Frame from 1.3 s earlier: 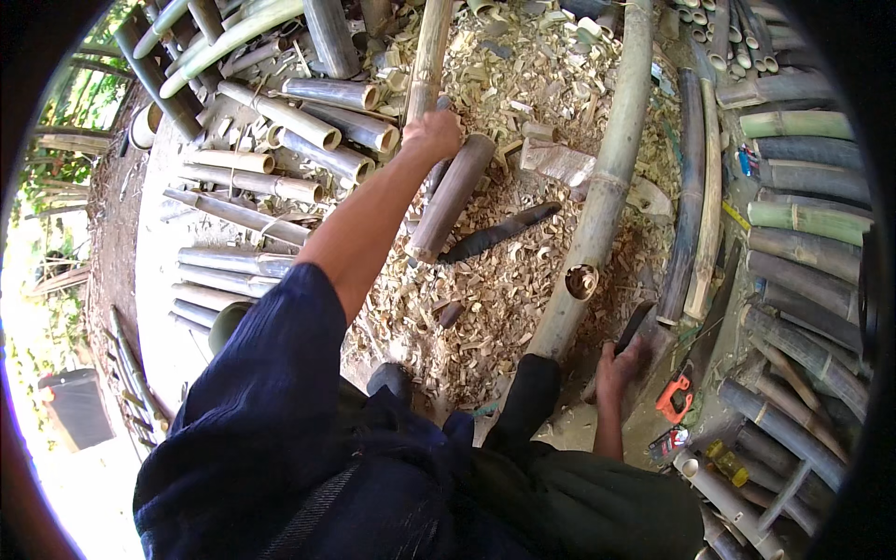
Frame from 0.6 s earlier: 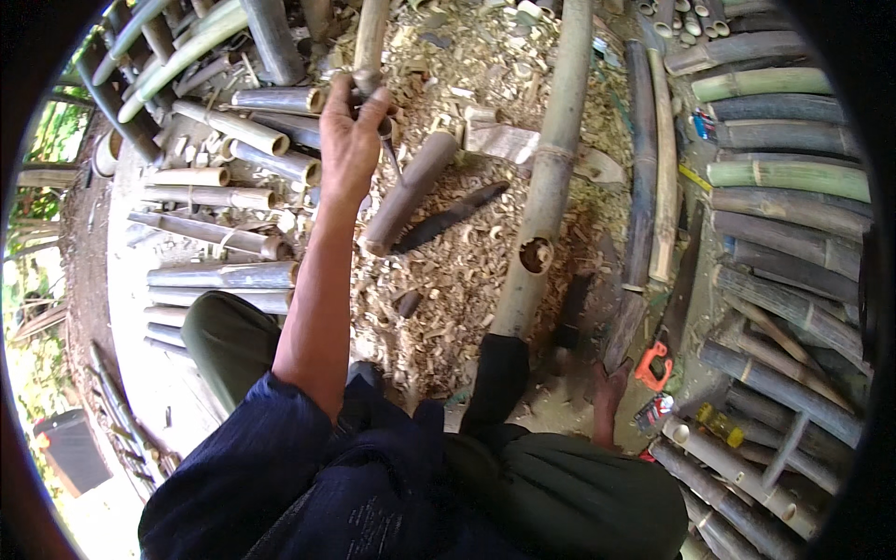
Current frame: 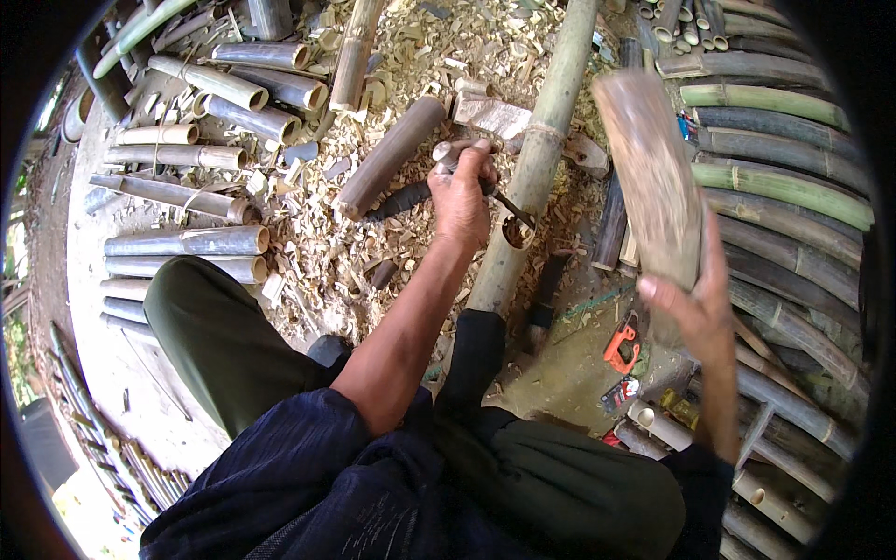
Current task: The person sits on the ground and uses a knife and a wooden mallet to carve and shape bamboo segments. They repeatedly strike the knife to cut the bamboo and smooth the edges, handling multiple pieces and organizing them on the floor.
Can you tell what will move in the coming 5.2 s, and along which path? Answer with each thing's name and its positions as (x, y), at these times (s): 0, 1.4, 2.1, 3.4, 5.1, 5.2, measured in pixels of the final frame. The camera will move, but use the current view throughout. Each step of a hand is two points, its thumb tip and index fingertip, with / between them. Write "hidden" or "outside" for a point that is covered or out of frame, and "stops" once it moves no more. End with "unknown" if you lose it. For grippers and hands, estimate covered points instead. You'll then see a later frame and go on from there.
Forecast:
metal chisel: (483, 185) (496, 227) (493, 229) (557, 278) (581, 224) (578, 225)
wooden mallet: (654, 196) (547, 157) (538, 148) (682, 262) (705, 245) (664, 231)
left hand: (483, 143)/(482, 145) (524, 226)/(538, 225) (510, 217)/(523, 220) (574, 310)/(575, 291) (586, 246)/(596, 243) (590, 245)/(598, 242)
right hand: (648, 282)/(685, 180) (590, 247)/(586, 124) (583, 241)/(581, 115) (661, 324)/(710, 268) (644, 290)/(702, 253) (626, 286)/(685, 240)

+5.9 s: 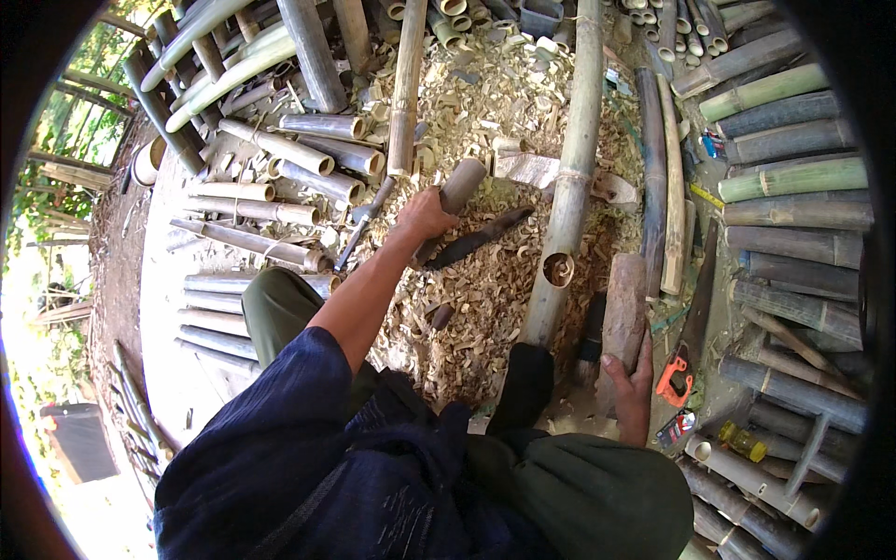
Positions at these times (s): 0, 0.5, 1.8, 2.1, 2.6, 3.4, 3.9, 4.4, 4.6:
wooden mallet: (623, 325) (622, 337) (610, 336) (661, 318) (577, 261) (588, 261) (612, 369) (615, 325) (615, 325)
short brown bamboo tube: (448, 207) (498, 215) (581, 222) (603, 265) (590, 270) (588, 277) (588, 299) (431, 213) (437, 227)
curved carving knife with black handle: (591, 333) (591, 333) (591, 333) (591, 333) (591, 333) (591, 333) (592, 329) (593, 326) (608, 339)
left hand: (455, 220)/(435, 196) (481, 207)/(502, 199) (599, 267)/(603, 191) (593, 299)/(635, 240) (582, 308)/(623, 253) (585, 306)/(630, 266) (624, 323)/(626, 288) (491, 177)/(487, 156) (591, 286)/(608, 233)
right hand: (611, 358)/(642, 323) (605, 368)/(634, 333) (611, 366)/(644, 330) (659, 370)/(715, 326) (642, 347)/(709, 267) (649, 322)/(702, 265) (611, 375)/(644, 357) (586, 345)/(603, 337) (610, 346)/(604, 336)

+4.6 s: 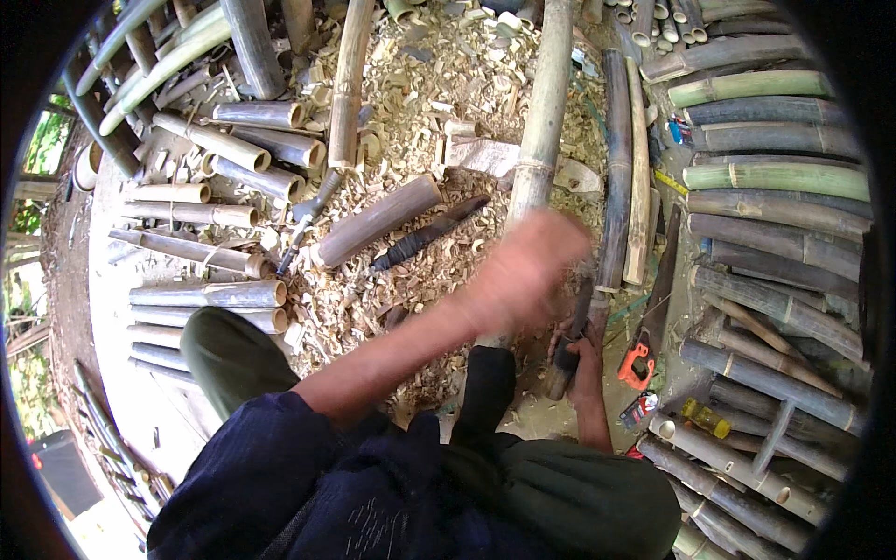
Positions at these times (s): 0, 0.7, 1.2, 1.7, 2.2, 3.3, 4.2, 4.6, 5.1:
curved carving knife with black handle: (571, 336) (581, 268) (569, 243) (572, 322) (534, 331) (518, 344) (503, 288) (509, 320) (553, 270)
left hand: (557, 289)/(577, 235) (598, 291)/(628, 243) (572, 255)/(549, 182) (579, 342)/(616, 263) (517, 341)/(541, 267) (528, 383)/(495, 370) (501, 267)/(499, 262) (524, 387)/(535, 364) (574, 274)/(596, 209)
right hand: (572, 340)/(565, 328) (596, 284)/(599, 261) (575, 249)/(566, 232) (570, 344)/(559, 316) (527, 307)/(508, 297) (530, 294)/(518, 315) (527, 264)/(512, 257) (525, 328)/(509, 323) (563, 249)/(563, 242)

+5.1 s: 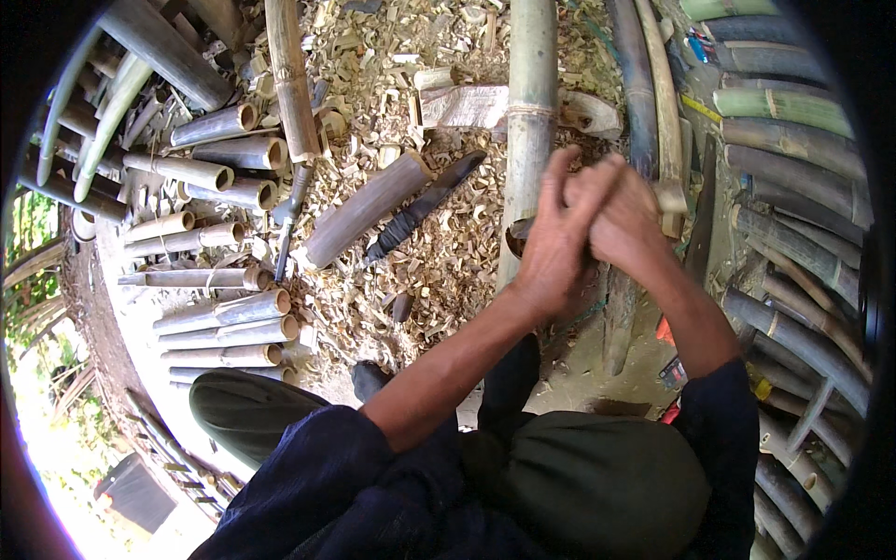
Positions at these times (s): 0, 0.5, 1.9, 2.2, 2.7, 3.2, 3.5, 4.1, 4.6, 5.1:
wooden mallet: (620, 322) (620, 322) (628, 290) (629, 300) (659, 322) (757, 382) (686, 325) (646, 278) (631, 306) (631, 306)
short brown bamboo tube: (367, 210) (367, 210) (447, 194) (489, 238) (571, 243) (567, 279) (560, 278) (562, 310) (525, 294) (514, 287)
curved carving knife with black handle: (574, 224) (593, 267) (582, 307) (582, 307) (582, 307) (582, 307) (582, 307) (582, 307) (574, 292) (583, 295)
left hand: (593, 243)/(612, 164) (619, 283)/(639, 193) (435, 203)/(455, 147) (446, 239)/(538, 171) (574, 257)/(616, 162) (566, 307)/(629, 262) (553, 307)/(614, 262) (559, 335)/(612, 258) (498, 327)/(463, 242) (506, 325)/(469, 246)
right hand: (579, 209)/(579, 199) (613, 275)/(596, 244) (613, 319)/(648, 308) (611, 330)/(628, 314) (647, 356)/(659, 326) (683, 429)/(769, 379) (645, 406)/(760, 350) (619, 331)/(670, 290) (564, 308)/(585, 287) (571, 270)/(569, 265)

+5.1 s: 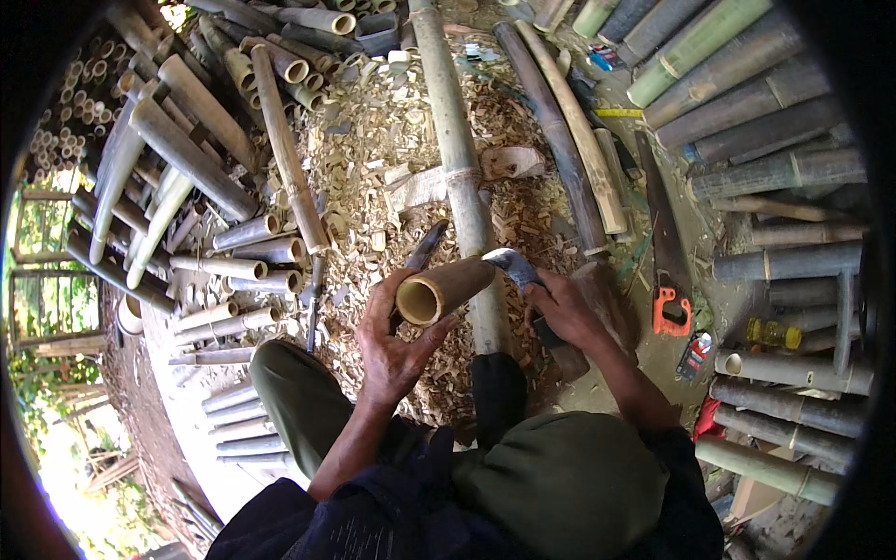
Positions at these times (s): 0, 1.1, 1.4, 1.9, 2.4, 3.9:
short brown bamboo tube: (447, 287) (462, 290) (464, 296) (470, 299) (482, 318) (334, 169)
curved carving knife with black handle: (538, 300) (531, 340) (560, 240) (503, 220) (574, 307) (553, 314)
left hand: (453, 320)/(415, 271) (461, 319)/(424, 269) (463, 324)/(420, 282) (475, 331)/(435, 290) (495, 335)/(476, 282) (419, 275)/(417, 254)
right hand: (531, 288)/(532, 286) (533, 318)/(535, 328) (556, 234)/(558, 247) (521, 240)/(539, 233) (576, 310)/(580, 281) (506, 395)/(535, 365)

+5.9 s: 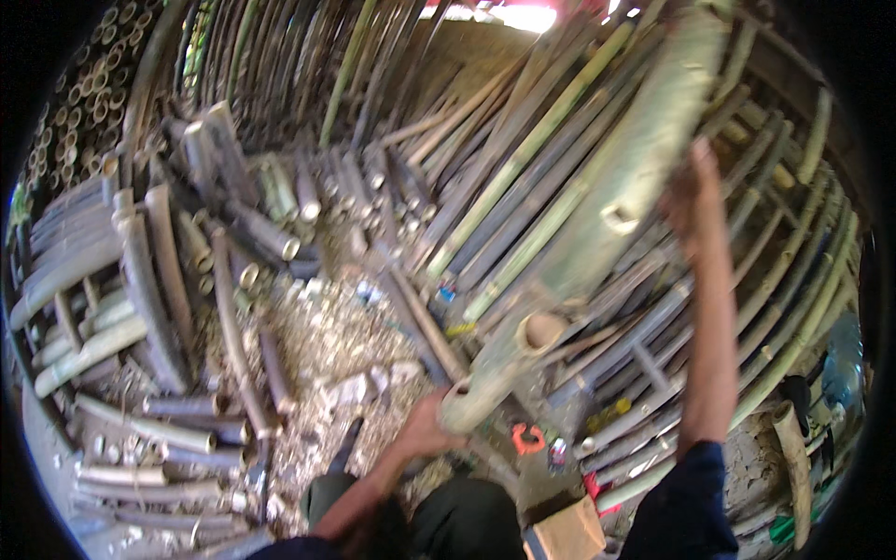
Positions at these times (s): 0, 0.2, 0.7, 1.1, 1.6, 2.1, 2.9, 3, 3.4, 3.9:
long green bamboo pole with holes: (588, 259) (606, 322) (537, 428) (511, 479) (480, 523) (442, 521) (454, 518) (454, 518) outside outside
pale wooden support block: (371, 384) (371, 384) (371, 384) (371, 384) (336, 407) (320, 406) (311, 399) (311, 399) (311, 399) hidden
left hand: (472, 442)/(473, 394) (444, 436)/(454, 383) (396, 397)/(407, 349) (348, 402)/(331, 367) (312, 434)/(303, 406) (311, 434)/(295, 405) (277, 490)/(266, 469) (285, 485)/(284, 461) (437, 528)/(463, 504) (435, 525)/(462, 506)
right hand: (701, 147)/(677, 141) (755, 179)/(736, 171) (724, 452)/(712, 437) (623, 532)/(613, 521) outside outside outside outside outside outside

